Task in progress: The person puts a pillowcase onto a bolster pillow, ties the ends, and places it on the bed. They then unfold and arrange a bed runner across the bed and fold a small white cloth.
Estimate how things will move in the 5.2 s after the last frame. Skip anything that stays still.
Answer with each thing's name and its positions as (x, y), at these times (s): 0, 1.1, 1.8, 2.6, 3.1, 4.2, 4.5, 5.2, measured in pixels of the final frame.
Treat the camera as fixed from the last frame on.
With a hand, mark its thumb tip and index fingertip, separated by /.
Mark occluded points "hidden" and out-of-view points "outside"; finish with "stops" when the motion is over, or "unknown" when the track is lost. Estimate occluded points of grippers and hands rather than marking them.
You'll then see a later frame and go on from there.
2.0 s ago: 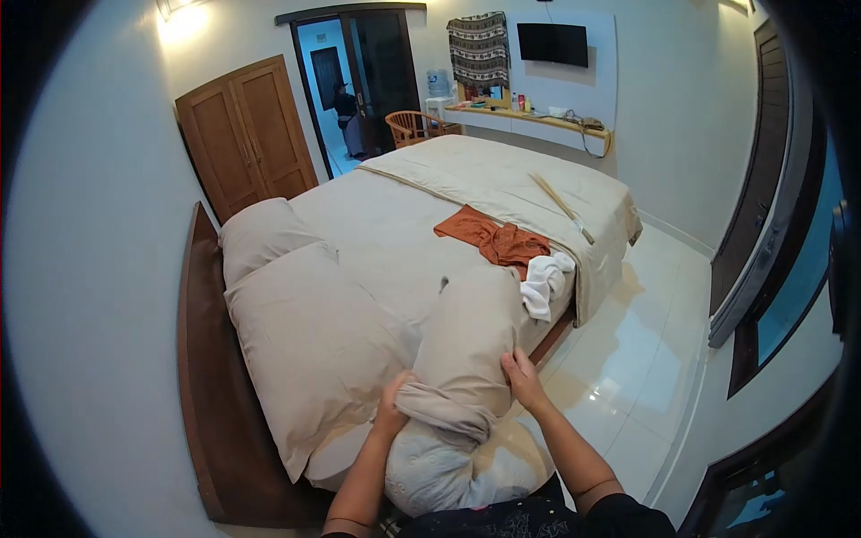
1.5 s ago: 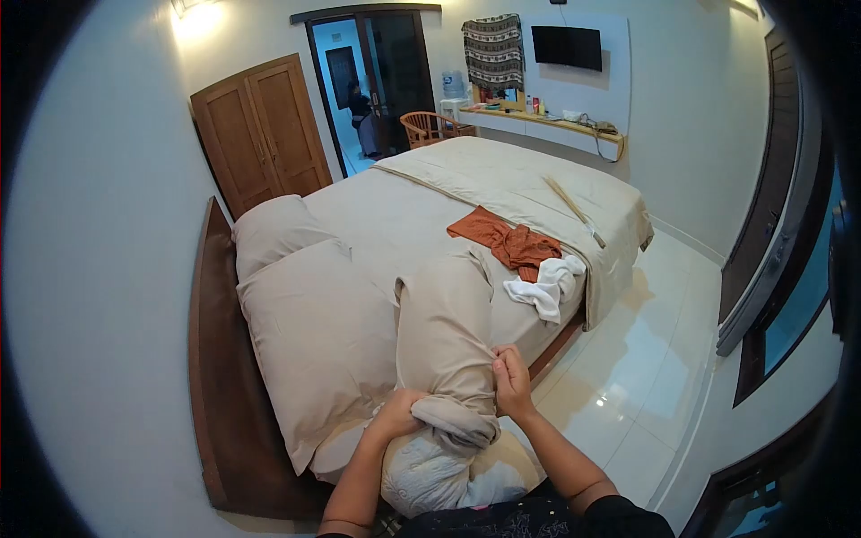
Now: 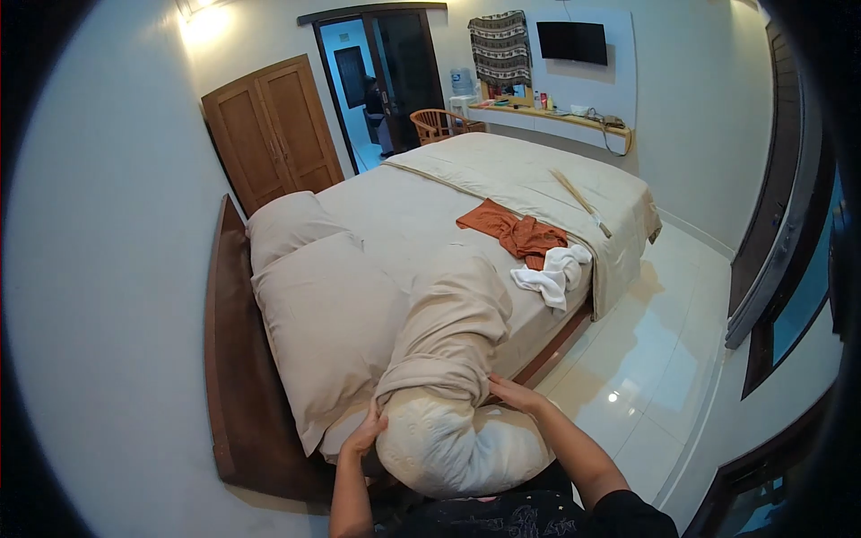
white bolster pillow: (433, 410) (477, 326) (478, 332) (470, 305) (481, 340) (479, 336) (477, 343) (482, 348)
beige drawstring bolster pillowcase: (448, 330) (460, 243) (465, 240) (458, 237) (471, 269) (475, 267) (475, 283) (473, 286)
left hand: (388, 415)/(377, 395) (432, 332)/(435, 341) (451, 347)/(441, 341) (436, 279)/(433, 277) (470, 355)/(469, 347) (448, 370)/(448, 363) (441, 398)/(445, 396) (468, 366)/(469, 357)
right hand: (483, 381)/(473, 384) (481, 346)/(492, 314) (525, 371)/(529, 384) (465, 343)/(475, 318) (513, 301)/(515, 291) (523, 319)/(521, 317) (541, 384)/(537, 379) (532, 343)/(530, 334)

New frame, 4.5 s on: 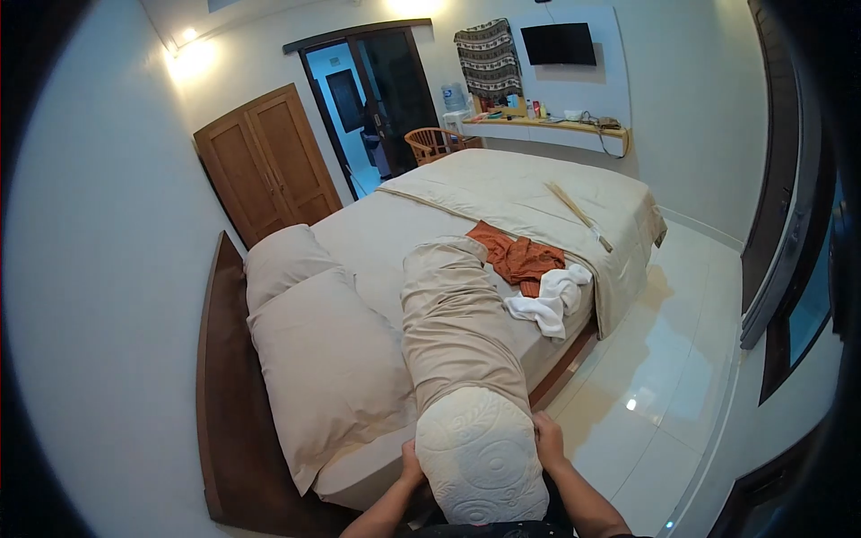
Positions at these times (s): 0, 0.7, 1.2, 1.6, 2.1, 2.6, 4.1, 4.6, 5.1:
beige drawstring bolster pillowcase: (457, 325) (452, 332) (446, 356) (451, 346) (450, 358) (454, 355) (455, 363) (453, 365) (447, 361)
left hand: (432, 440)/(436, 437) (452, 412)/(454, 402) (431, 438)/(423, 423) (453, 427)/(452, 420) (440, 435)/(433, 419) (443, 453)/(444, 442) (427, 448)/(422, 435) (422, 450)/(422, 442) (415, 465)/(420, 457)
right hand: (535, 423)/(530, 418) (519, 387)/(518, 376) (512, 455)/(517, 443) (516, 406)/(513, 386) (510, 460)/(505, 451) (516, 432)/(521, 418) (525, 423)/(528, 419) (535, 439)/(535, 433) (535, 421)/(531, 415)

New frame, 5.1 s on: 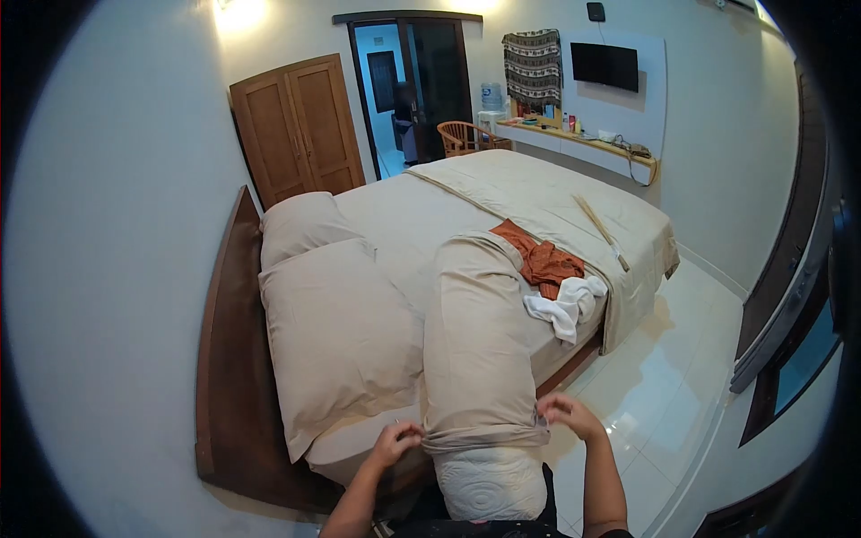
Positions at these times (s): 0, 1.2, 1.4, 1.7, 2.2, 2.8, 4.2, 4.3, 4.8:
white bolster pillow: (478, 370) (466, 322) (468, 326) (483, 324) (498, 311) (477, 336) (469, 343) stops
beige drawstring bolster pillowcase: (476, 342) (462, 288) (465, 287) (476, 282) (484, 279) (468, 294) (466, 324) (468, 324) (471, 332)
left hand: (419, 445)/(424, 438) (428, 351)/(427, 339) (432, 372)/(436, 361) (453, 347)/(455, 342) (485, 375)/(488, 380) (456, 370)/(452, 369) (478, 444)/(460, 417) (474, 440)/(457, 417) (460, 449)/(448, 433)
right hand: (547, 414)/(543, 409) (498, 325)/(501, 306) (513, 379)/(526, 350) (494, 456)/(529, 410) (561, 378)/(589, 353) (496, 417)/(509, 392) (525, 364)/(525, 360) (529, 381)/(527, 374) (530, 426)/(531, 417)

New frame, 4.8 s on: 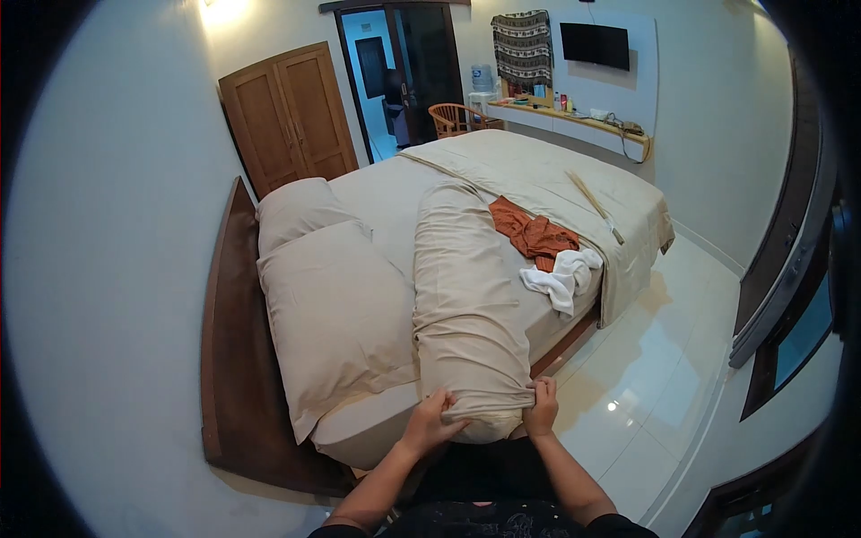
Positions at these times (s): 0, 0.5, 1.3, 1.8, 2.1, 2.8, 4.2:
white bolster pillow: (470, 312) (469, 314) (490, 317) hidden hidden hidden hidden
beige drawstring bolster pillowcase: (468, 303) (469, 310) (488, 311) (472, 324) (473, 316) (463, 280) (455, 275)
left hand: (462, 419)/(450, 403) (442, 415)/(434, 396) (482, 394)/(478, 386) (416, 438)/(421, 431) (472, 337)/(465, 310) (442, 261)/(419, 254) (438, 339)/(422, 318)
right hand: (531, 396)/(531, 386) (522, 395)/(522, 386) (560, 415)/(561, 408) (571, 422)/(569, 415) (501, 345)/(502, 318) (477, 258)/(497, 253) (479, 344)/(491, 318)

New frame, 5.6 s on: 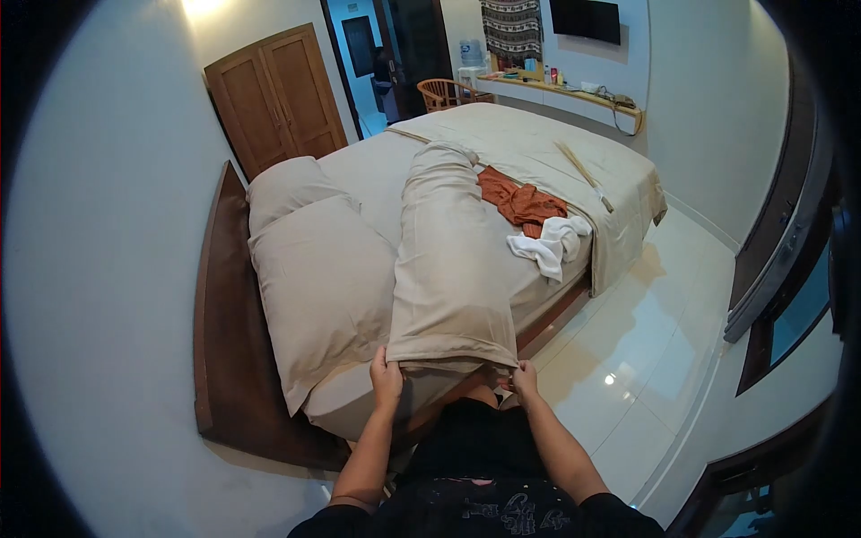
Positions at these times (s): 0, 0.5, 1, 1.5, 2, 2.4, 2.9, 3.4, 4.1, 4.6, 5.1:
left hand: (393, 349)/(398, 345) (395, 351)/(403, 347) (402, 348)/(412, 350) (412, 361)/(429, 379) (401, 358)/(434, 383) (422, 357)/(444, 374) (523, 386)/(535, 372) (507, 375)/(511, 369) (516, 396)/(520, 387) (516, 425)/(523, 420) (516, 416)/(535, 408)
right hand: (513, 365)/(511, 364) (507, 360)/(503, 365) (493, 357)/(482, 371) (480, 358)/(472, 365) (481, 345)/(477, 351) (468, 374)/(471, 387) (543, 402)/(546, 406) (538, 405)/(542, 416) (557, 378)/(549, 388) (512, 389)/(502, 404) (534, 383)/(526, 389)

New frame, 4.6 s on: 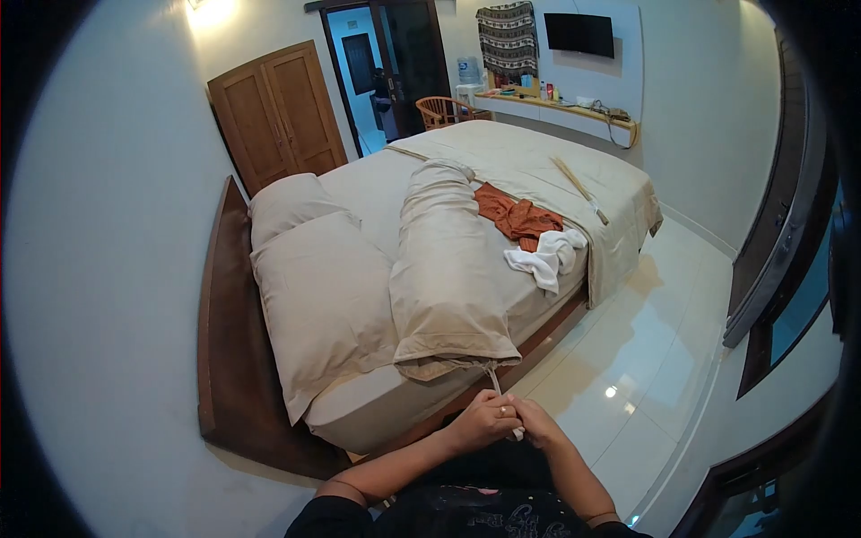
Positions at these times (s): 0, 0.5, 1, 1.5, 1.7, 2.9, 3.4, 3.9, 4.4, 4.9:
beige drawstring bolster pillowcase: (447, 270) (446, 271) (447, 259) (439, 255) (449, 257) (455, 265) (453, 264) stops
left hand: (513, 431)/(520, 425) (512, 422)/(531, 413) (489, 322)/(504, 302) (455, 280)/(464, 261) (469, 294)/(479, 275) (478, 383)/(486, 372) (481, 369)/(485, 375) (488, 368)/(491, 373) (481, 373)/(487, 373) (478, 380)/(480, 384)
right hand: (509, 397)/(499, 412) (531, 390)/(523, 396) (571, 382)/(568, 403) (577, 390)/(574, 413) (643, 451)/(628, 466) (640, 404)/(647, 395) (487, 374)/(486, 376) (499, 376)/(498, 381) (483, 383)/(488, 379) (485, 388)/(489, 389)

